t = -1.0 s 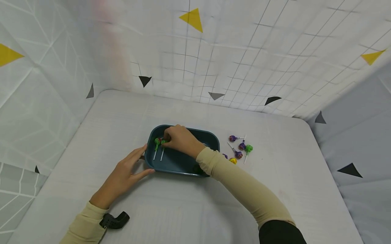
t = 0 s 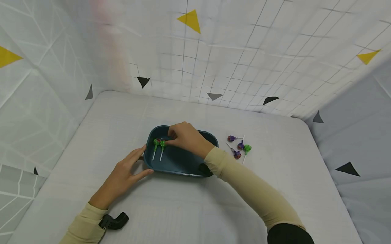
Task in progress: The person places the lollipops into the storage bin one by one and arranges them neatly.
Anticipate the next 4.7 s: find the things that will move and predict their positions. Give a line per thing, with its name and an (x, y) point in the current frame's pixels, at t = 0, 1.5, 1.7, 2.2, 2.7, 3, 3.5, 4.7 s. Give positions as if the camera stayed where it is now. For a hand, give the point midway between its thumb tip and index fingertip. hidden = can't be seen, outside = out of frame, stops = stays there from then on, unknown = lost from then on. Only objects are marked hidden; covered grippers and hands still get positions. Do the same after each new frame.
right hand: (171, 141) (206, 134) (212, 134) (223, 134) (234, 137) (238, 139) (247, 142) (252, 148)

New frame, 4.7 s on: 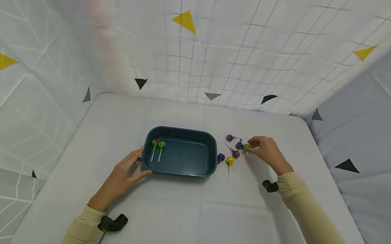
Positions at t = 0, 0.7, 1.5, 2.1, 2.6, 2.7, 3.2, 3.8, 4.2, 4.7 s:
green lollipop with white stick: (246, 148) (246, 148) (245, 148) (247, 149) (248, 147) (247, 147) (244, 145) (241, 144) (238, 143) (234, 143)
right hand: (250, 147) (249, 148) (249, 148) (251, 147) (251, 145) (251, 144) (248, 142) (245, 142) (242, 141) (237, 141)

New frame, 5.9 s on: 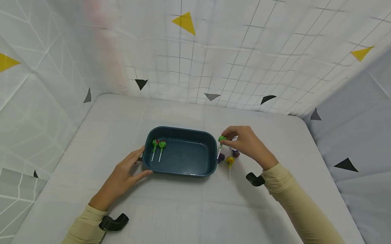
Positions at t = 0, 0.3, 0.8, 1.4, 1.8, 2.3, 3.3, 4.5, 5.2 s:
green lollipop with white stick: (222, 142) (218, 142) (212, 143) (206, 142) (201, 142) (198, 143) (188, 143) (176, 144) (171, 145)
right hand: (225, 141) (221, 141) (215, 142) (209, 141) (205, 141) (200, 142) (191, 141) (179, 141) (173, 144)

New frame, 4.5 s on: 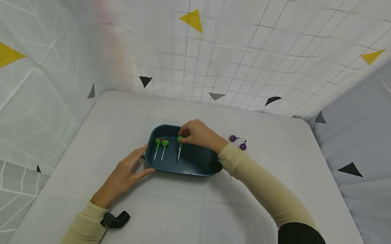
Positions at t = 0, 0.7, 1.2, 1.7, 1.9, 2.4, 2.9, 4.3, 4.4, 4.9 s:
green lollipop with white stick: (180, 143) (175, 144) (172, 146) stops
right hand: (183, 141) (177, 143) (175, 144) (174, 145) (174, 145) (174, 145) (174, 145) (189, 139) (190, 138) (201, 138)

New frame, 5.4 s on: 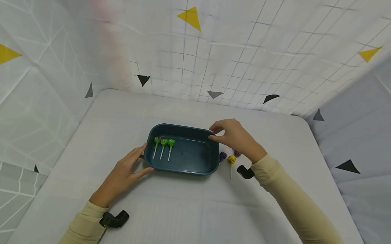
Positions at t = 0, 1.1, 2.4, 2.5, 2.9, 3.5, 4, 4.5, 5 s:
purple lollipop with white stick: (223, 157) (223, 157) (222, 158) (222, 158) (222, 157) (225, 154) (227, 150) (225, 147) (221, 144)
right hand: (214, 135) (228, 150) (225, 157) (225, 157) (225, 156) (229, 152) (231, 148) (228, 145) (223, 142)

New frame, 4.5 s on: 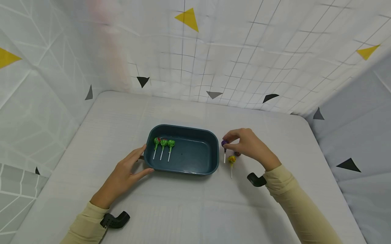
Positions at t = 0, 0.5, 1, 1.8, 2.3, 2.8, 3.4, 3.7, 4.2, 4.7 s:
purple lollipop with white stick: (224, 146) (220, 144) (215, 142) (206, 141) (201, 141) (197, 141) (192, 141) (191, 141) (187, 143) (185, 143)
right hand: (227, 145) (222, 142) (217, 141) (209, 139) (204, 139) (200, 139) (195, 140) (193, 140) (189, 141) (187, 141)

